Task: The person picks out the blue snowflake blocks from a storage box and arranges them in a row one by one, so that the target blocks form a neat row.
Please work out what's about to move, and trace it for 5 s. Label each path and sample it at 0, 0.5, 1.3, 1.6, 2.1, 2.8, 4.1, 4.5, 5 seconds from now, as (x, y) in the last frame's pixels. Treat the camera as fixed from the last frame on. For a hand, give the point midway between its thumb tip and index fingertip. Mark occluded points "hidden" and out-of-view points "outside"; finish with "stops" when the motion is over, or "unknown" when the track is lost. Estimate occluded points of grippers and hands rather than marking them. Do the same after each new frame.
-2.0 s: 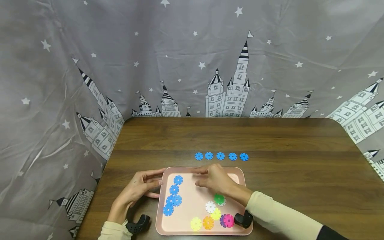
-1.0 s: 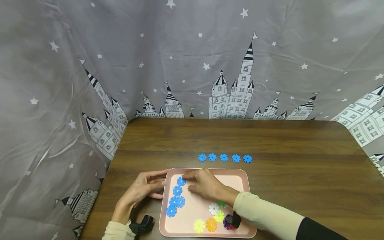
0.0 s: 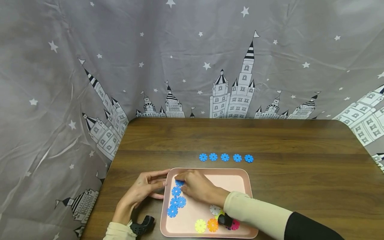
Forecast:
blue snowflake block: (179, 182) (177, 182) (179, 183) (185, 182) (200, 175) (226, 160) (260, 158) stops
right hand: (171, 181) (168, 181) (171, 182) (175, 181) (190, 175) (216, 159) (251, 157) stops

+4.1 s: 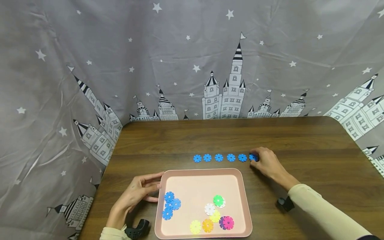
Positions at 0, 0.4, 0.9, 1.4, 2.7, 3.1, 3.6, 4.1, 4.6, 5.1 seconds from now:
blue snowflake block: (169, 197) (169, 197) (169, 197) (169, 197) (169, 197) (169, 197) (169, 197) (169, 196) (170, 195) (180, 186)
right hand: (244, 156) (244, 156) (243, 154) (216, 167) (173, 188) (169, 190) (165, 192) (159, 194) (161, 193) (172, 184)

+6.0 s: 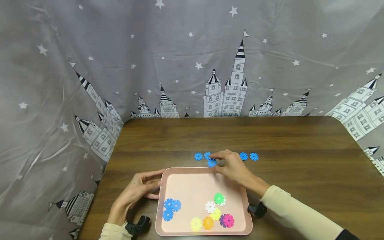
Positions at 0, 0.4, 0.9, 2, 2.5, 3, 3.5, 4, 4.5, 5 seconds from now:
blue snowflake block: (212, 163) (232, 157) (257, 158) (265, 157) stops
right hand: (204, 162) (223, 156) (248, 155) (258, 155) (256, 153) (222, 169) (199, 184) (184, 195) (173, 201) (167, 204)

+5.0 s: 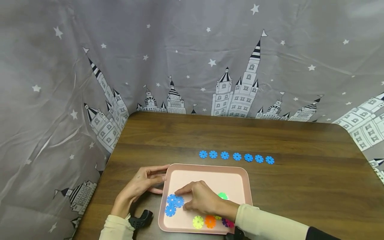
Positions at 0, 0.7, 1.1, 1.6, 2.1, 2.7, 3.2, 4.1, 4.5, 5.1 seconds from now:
blue snowflake block: (179, 201) (179, 202) (179, 202) (182, 196) (206, 184) (242, 171) (275, 164) (282, 160) stops
right hand: (172, 200) (169, 201) (169, 200) (173, 196) (196, 184) (234, 169) (265, 160) (273, 157) (273, 157) (258, 156)

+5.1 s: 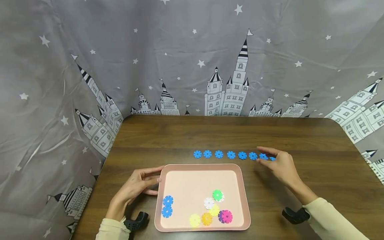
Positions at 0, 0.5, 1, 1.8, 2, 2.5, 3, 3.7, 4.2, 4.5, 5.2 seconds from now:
blue snowflake block: (168, 201) (168, 201) (168, 201) (168, 201) (168, 201) (168, 201) (168, 201) (167, 202) (173, 197) (187, 184) (233, 159)
right hand: (250, 154) (216, 165) (190, 174) (168, 190) (166, 194) (164, 196) (159, 200) (157, 202) (163, 196) (179, 184) (224, 159)

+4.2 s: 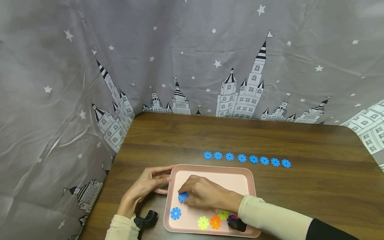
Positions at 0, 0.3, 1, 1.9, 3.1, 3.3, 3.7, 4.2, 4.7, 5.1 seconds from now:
blue snowflake block: (183, 197) (199, 185) (247, 163) (293, 161) (302, 164) stops
right hand: (174, 196) (191, 184) (237, 162) (283, 157) (292, 159) (289, 157) (260, 163) (232, 179) (214, 188) (201, 199)

